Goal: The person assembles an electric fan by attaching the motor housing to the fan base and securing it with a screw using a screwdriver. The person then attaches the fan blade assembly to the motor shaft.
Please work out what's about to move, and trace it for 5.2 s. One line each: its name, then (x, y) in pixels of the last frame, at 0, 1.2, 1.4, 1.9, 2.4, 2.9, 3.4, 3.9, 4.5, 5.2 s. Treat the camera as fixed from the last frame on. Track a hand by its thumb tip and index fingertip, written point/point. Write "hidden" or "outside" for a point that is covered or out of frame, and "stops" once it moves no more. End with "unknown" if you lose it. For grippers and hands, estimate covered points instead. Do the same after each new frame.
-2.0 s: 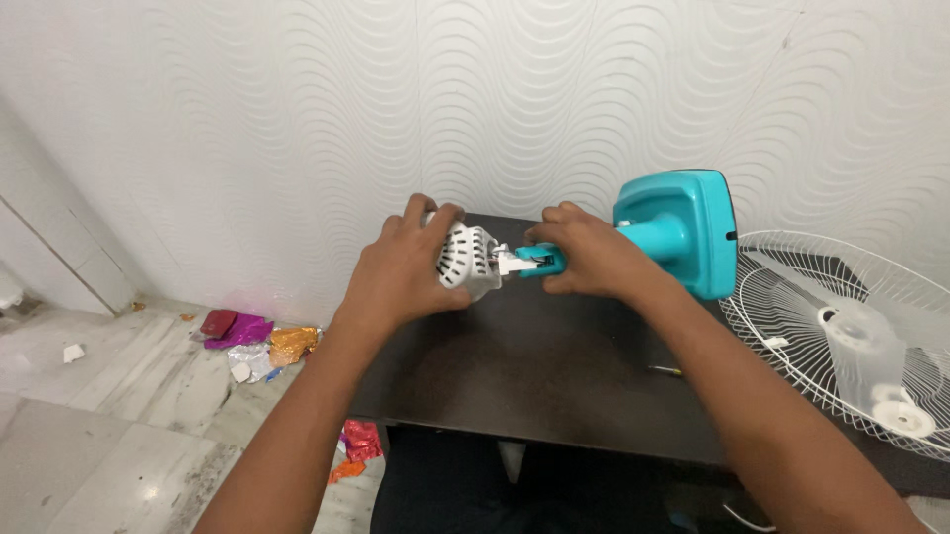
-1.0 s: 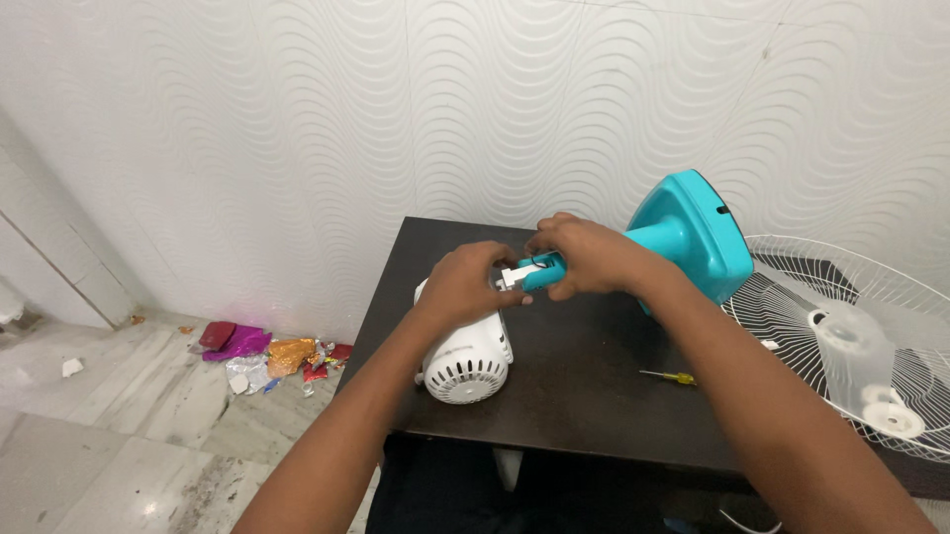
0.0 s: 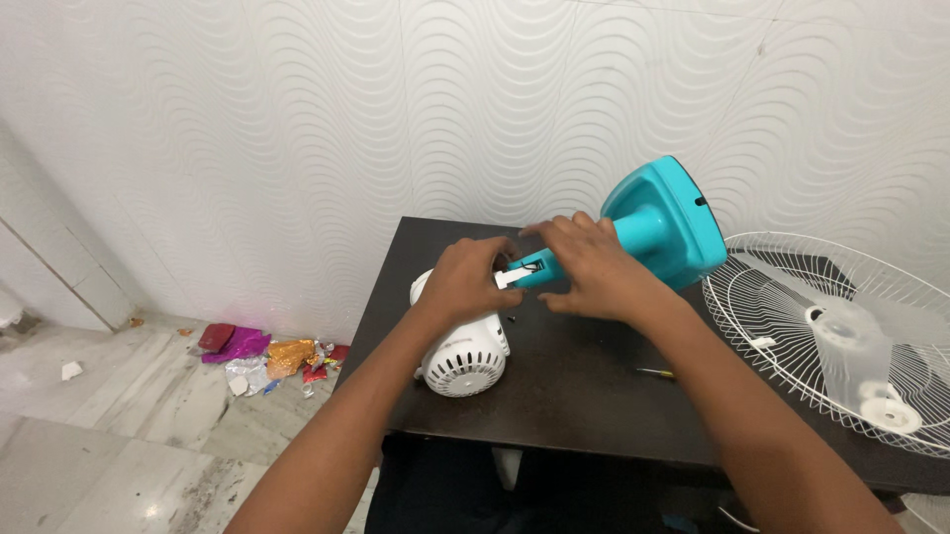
left hand: (514, 297)/(513, 262) (524, 276)/(509, 256) (523, 276)/(509, 256) (521, 273)/(508, 255) (519, 268)/(506, 250) stops
right hand: (547, 300)/(530, 245) (565, 353)/(564, 346) (570, 356)/(568, 351) (533, 291)/(535, 276) (522, 292)/(527, 276) (527, 292)/(532, 280) (527, 287)/(531, 275) (523, 287)/(529, 274) (524, 286)/(526, 275) (524, 292)/(524, 282)

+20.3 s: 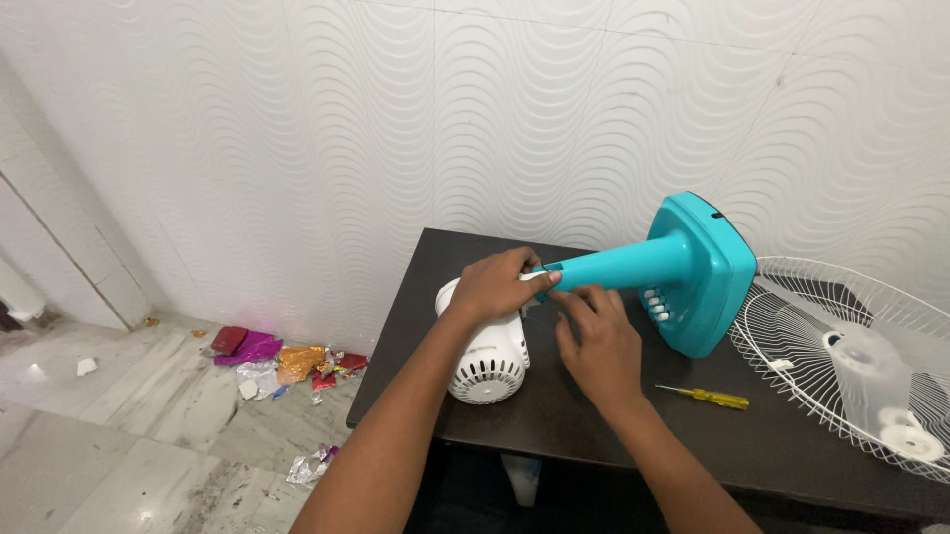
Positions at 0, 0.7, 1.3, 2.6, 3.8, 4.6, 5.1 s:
teal fan base with stem: (668, 260) (668, 260) (668, 260) (666, 292) (678, 314) (667, 313) (667, 313)
yellow screwdriver: (704, 395) (704, 395) (704, 395) (704, 395) (680, 355) (590, 274) (570, 275)
left hand: (560, 278)/(535, 271) (559, 276)/(532, 268) (558, 275)/(531, 269) (557, 349)/(546, 304) stops
right hand: (562, 319)/(555, 293) (570, 321)/(552, 291) (552, 321)/(551, 291) (605, 318)/(600, 297) (675, 379)/(653, 348) (593, 264)/(596, 236) (574, 269)/(573, 240)

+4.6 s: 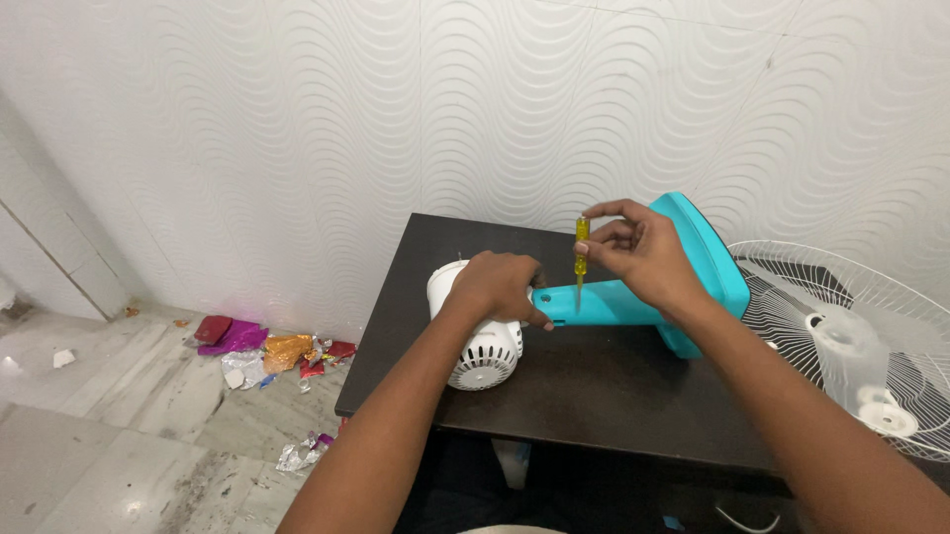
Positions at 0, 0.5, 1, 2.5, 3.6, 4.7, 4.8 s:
yellow screwdriver: (580, 260) (561, 261) (553, 269) stops
left hand: (545, 333)/(536, 296) (545, 336)/(534, 294) (546, 337)/(533, 292) (566, 279)/(569, 265) (575, 295)/(569, 269) (562, 270)/(575, 256) (565, 267)/(581, 256)
right hand: (582, 250)/(586, 222) (564, 255)/(563, 226) (552, 263)/(550, 230) (551, 254)/(559, 219) (554, 251)/(587, 255) (571, 252)/(564, 236) (579, 246)/(574, 238)

